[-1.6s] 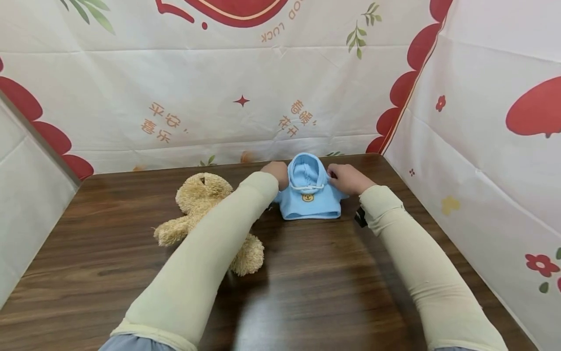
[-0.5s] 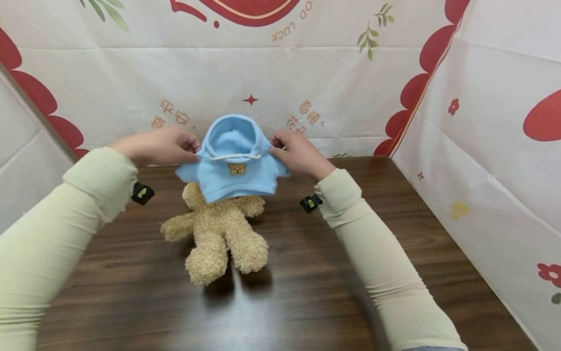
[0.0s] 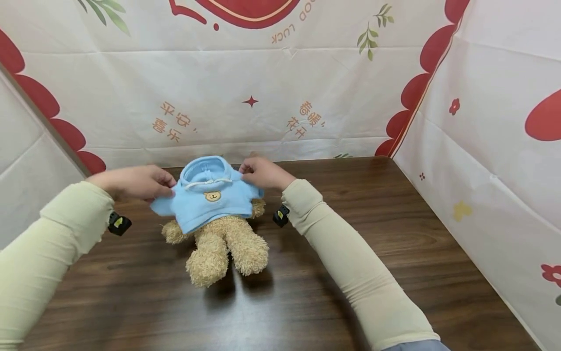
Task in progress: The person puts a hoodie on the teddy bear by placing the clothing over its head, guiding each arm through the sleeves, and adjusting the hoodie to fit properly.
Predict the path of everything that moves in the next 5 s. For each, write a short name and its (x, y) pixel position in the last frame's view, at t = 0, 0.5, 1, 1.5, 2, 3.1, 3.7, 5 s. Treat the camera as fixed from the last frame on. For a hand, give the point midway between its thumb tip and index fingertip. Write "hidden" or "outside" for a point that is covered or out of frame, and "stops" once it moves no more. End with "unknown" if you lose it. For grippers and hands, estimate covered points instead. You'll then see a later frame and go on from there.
light blue toy hoodie: (210, 194) (211, 202) (232, 198) (267, 200) (268, 204) (270, 189) (264, 153) (259, 164)
tan plush teddy bear: (220, 232) (219, 235) (239, 231) (276, 233) (278, 238) (275, 230) stops
left hand: (185, 197) (196, 218) (218, 217) (249, 218) (251, 218) (249, 186) (252, 151) (249, 195)
right hand: (250, 176) (251, 194) (272, 191) (305, 195) (308, 199) (312, 176) (299, 144) (296, 185)

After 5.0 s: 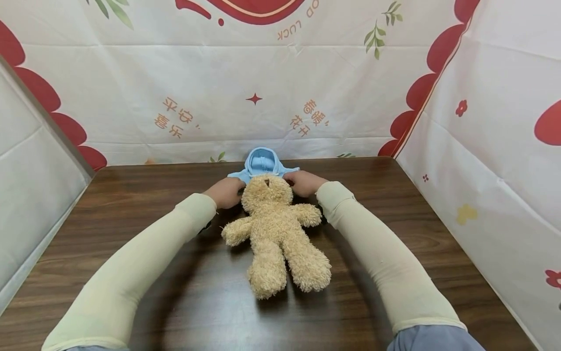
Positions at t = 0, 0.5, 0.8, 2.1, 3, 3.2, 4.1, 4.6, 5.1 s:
light blue toy hoodie: (262, 164) (260, 165) (258, 166) (261, 171) (265, 176) (267, 176) (269, 182) (266, 185) (267, 188)
left hand: (252, 195) (250, 188) (252, 186) (256, 198) (259, 203) (260, 200) (266, 205) (260, 213) (254, 218)
right hand: (300, 185) (293, 181) (290, 179) (293, 186) (295, 194) (297, 195) (300, 202) (300, 210) (304, 208)

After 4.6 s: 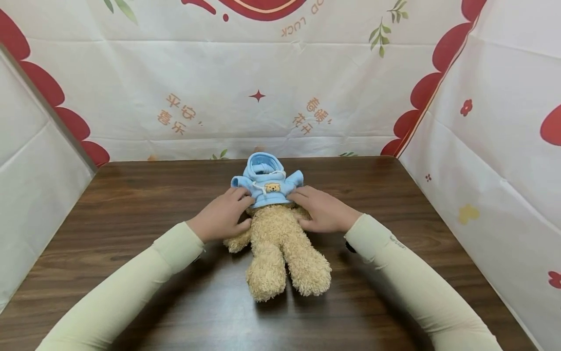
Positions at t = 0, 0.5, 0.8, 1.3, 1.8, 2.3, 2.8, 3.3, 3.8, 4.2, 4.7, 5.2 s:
light blue toy hoodie: (268, 183) (269, 186) (271, 186) (273, 185) (273, 189) (273, 196) (272, 191) (272, 181) (269, 169) (271, 171) (268, 174) (273, 175)
tan plush teddy bear: (277, 232) (276, 234) (279, 235) (280, 235) (280, 235) (282, 239) (283, 237) (276, 222) (274, 208) stops
left hand: (262, 211) (255, 216) (255, 221) (258, 221) (263, 224) (260, 223) (283, 224) (278, 212) (276, 196) (278, 201) (276, 203) (275, 205)
right hand: (301, 208) (306, 207) (306, 213) (308, 217) (304, 219) (305, 217) (297, 216) (287, 210) (284, 194) (285, 198) stops

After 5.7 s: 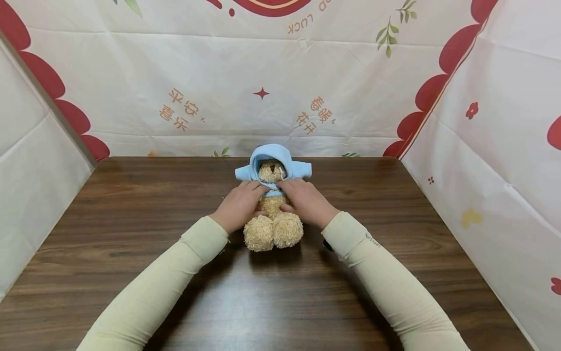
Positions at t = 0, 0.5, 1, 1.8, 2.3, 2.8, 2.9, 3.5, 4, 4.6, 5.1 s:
light blue toy hoodie: (273, 177) (273, 176) (276, 176) (269, 156) (259, 167) (255, 168) (254, 168) (259, 165) (265, 165) (268, 175) (268, 178)
tan plush teddy bear: (273, 209) (276, 208) (281, 205) (296, 210) (288, 214) (281, 214) (279, 214) (273, 215) (275, 217) (275, 221) (274, 222)
left hand: (278, 202) (280, 195) (284, 196) (297, 193) (270, 192) (278, 202) (274, 204) (262, 206) (277, 188) (277, 199) (276, 202)
right hand: (286, 195) (294, 188) (310, 198) (310, 169) (295, 181) (307, 175) (311, 176) (290, 184) (293, 185) (290, 191) (290, 197)

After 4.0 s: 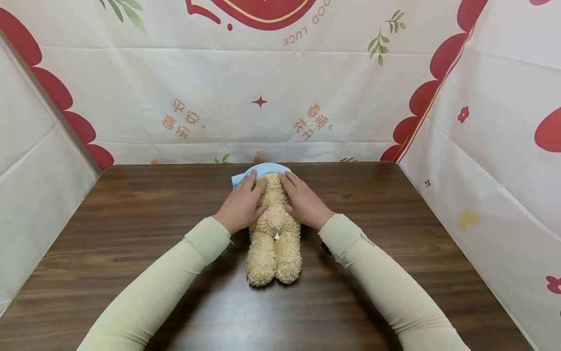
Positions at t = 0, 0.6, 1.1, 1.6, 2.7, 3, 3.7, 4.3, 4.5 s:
light blue toy hoodie: (264, 170) (267, 179) (266, 182) (267, 182) (267, 192) stops
tan plush teddy bear: (273, 220) (274, 223) (272, 225) (273, 226) (272, 232) (272, 233) stops
left hand: (275, 192) (275, 202) (274, 205) (277, 210) (268, 223) (267, 219) (263, 224) (268, 228) (268, 222)
right hand: (291, 189) (288, 195) (288, 200) (289, 207) (294, 218) (296, 218) (291, 218) (288, 217) (285, 209)

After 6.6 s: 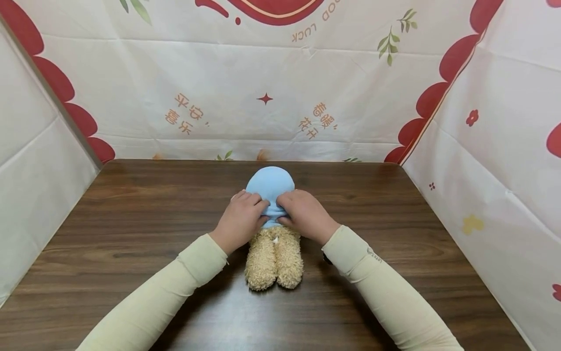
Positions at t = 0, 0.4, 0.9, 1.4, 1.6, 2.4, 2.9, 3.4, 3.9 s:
left hand: (277, 213) (275, 216) (277, 215) (274, 210) (274, 210) (274, 219) (272, 182) (277, 194) (276, 196)
right hand: (289, 216) (290, 219) (290, 221) (282, 210) (283, 213) (287, 220) (286, 220) (287, 209) (282, 188)

